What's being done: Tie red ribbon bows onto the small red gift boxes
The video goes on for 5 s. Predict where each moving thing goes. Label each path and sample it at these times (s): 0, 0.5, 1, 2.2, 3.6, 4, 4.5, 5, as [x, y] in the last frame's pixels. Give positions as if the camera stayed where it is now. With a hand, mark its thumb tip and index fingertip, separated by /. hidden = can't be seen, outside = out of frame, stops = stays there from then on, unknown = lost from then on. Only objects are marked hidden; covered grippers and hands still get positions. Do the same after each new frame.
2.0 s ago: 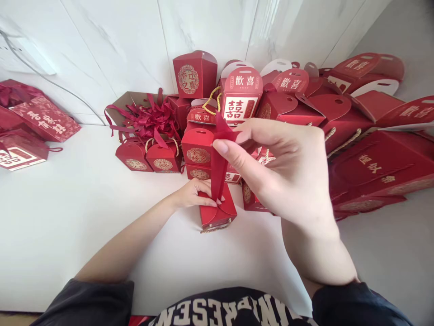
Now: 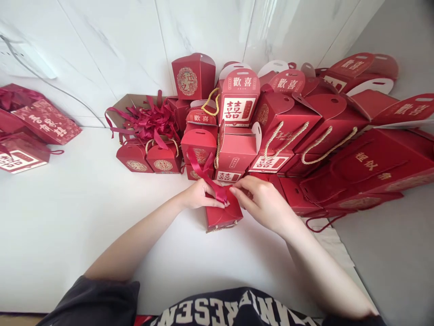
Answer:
red satin ribbon: [214, 185] [215, 187] [225, 188] [223, 188] [240, 189] [236, 207] [206, 209] [206, 211]
left hand: [225, 209]/[228, 205] [225, 209]/[225, 206] [226, 209]/[228, 205] [224, 208]/[227, 206] [226, 209]/[228, 206] [228, 200]/[222, 208] [230, 202]/[227, 207] [227, 204]/[220, 202]
right hand: [234, 190]/[233, 197] [226, 193]/[226, 197] [238, 178]/[240, 170] [230, 195]/[228, 185] [268, 164]/[257, 163] [217, 222]/[222, 231] [167, 230]/[166, 235] [219, 187]/[222, 191]

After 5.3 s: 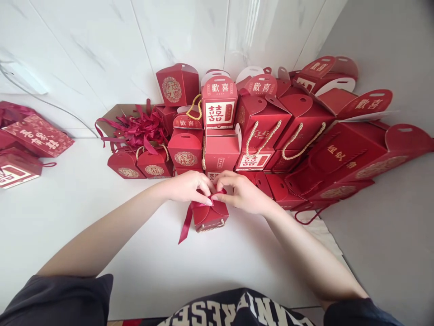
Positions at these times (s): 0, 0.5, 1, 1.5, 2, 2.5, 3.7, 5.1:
red satin ribbon: [197, 206] [199, 202] [203, 202] [209, 200] [208, 204] [207, 206] [216, 207] [201, 201]
left hand: [214, 205]/[209, 208] [207, 201]/[207, 205] [206, 202]/[208, 203] [205, 200]/[208, 202] [203, 196]/[202, 197] [201, 203]/[202, 205] [202, 204]/[202, 208] [192, 203]/[182, 213]
right hand: [214, 198]/[221, 199] [211, 206]/[214, 207] [211, 211]/[211, 212] [218, 193]/[211, 192] [214, 194]/[208, 195] [215, 198]/[207, 194] [247, 177]/[244, 180] [234, 196]/[228, 202]

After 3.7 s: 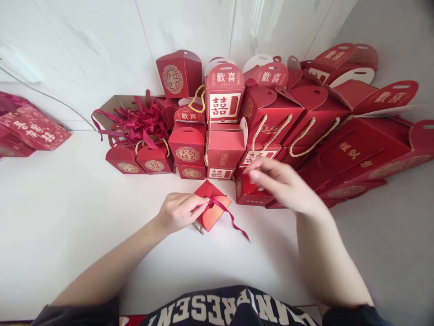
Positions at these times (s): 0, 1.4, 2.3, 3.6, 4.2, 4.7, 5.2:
small red gift box with rope handle: [210, 206] [207, 206] [204, 210] [206, 215] stops
red satin ribbon: [218, 205] [203, 198] [201, 205] [201, 208] [204, 207] [206, 203] [202, 206]
left hand: [204, 201]/[205, 205] [194, 200]/[183, 210] [197, 202]/[186, 213] [205, 206]/[206, 211] [203, 207]/[204, 209] [207, 211]/[210, 200] [207, 204]/[208, 206]
right hand: [254, 175]/[250, 177] [237, 194]/[231, 199] [216, 207]/[232, 218] [223, 203]/[233, 211] [223, 202]/[233, 213] [218, 207]/[211, 207] [207, 209]/[200, 201]

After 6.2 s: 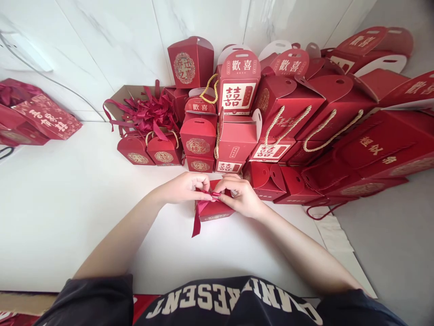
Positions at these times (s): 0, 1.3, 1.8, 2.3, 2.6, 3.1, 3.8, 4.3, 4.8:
left hand: [214, 198]/[205, 195] [208, 191]/[209, 195] [212, 191]/[208, 195] [211, 191]/[201, 199] [212, 196]/[207, 194] [205, 193]/[201, 197] [209, 203]/[209, 189] [208, 202]/[210, 200] [201, 191]/[204, 193]
right hand: [215, 195]/[216, 198] [219, 195]/[218, 195] [217, 192]/[215, 194] [216, 195]/[215, 195] [217, 195]/[217, 197] [226, 192]/[233, 197] [230, 192]/[230, 194] [228, 186]/[229, 197] [228, 186]/[229, 197]

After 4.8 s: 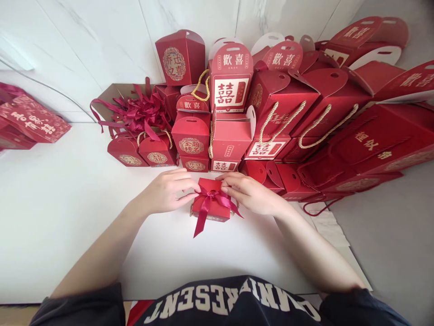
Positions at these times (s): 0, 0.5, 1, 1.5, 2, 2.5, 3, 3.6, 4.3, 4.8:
red satin ribbon: [212, 197] [212, 197] [211, 196] [209, 196] [210, 194] [205, 192] [205, 193] [211, 192] [209, 199] [209, 198]
left hand: [195, 193]/[199, 194] [196, 189]/[200, 190] [215, 205]/[208, 198] [213, 208]/[209, 197] [210, 207]/[199, 201] [201, 182]/[188, 192] [199, 183]/[184, 190] [203, 198]/[196, 182] [187, 205]/[176, 212] [190, 202]/[189, 187]
right hand: [223, 187]/[225, 198] [222, 185]/[225, 198] [220, 187]/[225, 199] [216, 185]/[226, 196] [223, 176]/[227, 188] [220, 193]/[224, 191] [226, 199]/[224, 188] [215, 186]/[223, 193] [214, 187]/[227, 200] [214, 189]/[215, 188]

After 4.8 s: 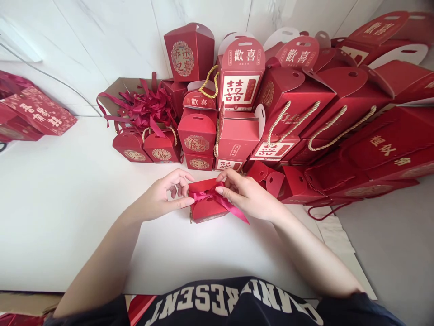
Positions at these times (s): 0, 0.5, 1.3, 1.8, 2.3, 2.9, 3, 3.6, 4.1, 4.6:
red satin ribbon: [213, 197] [209, 195] [210, 196] [212, 197] [206, 195] [205, 194] [204, 193] [208, 197] [207, 203] [206, 203]
left hand: [193, 200]/[193, 184] [200, 193]/[196, 195] [207, 196]/[194, 203] [206, 194]/[186, 194] [211, 205]/[187, 199] [204, 184]/[183, 190] [204, 181]/[184, 188] [209, 202]/[189, 193] [206, 212]/[190, 196] [206, 214]/[188, 197]
right hand: [219, 188]/[219, 187] [194, 229]/[198, 232] [221, 218]/[213, 225] [233, 225]/[226, 238] [217, 196]/[225, 196] [219, 203]/[219, 195] [220, 206]/[219, 200] [217, 186]/[216, 180] [215, 192]/[215, 188] [218, 198]/[222, 196]

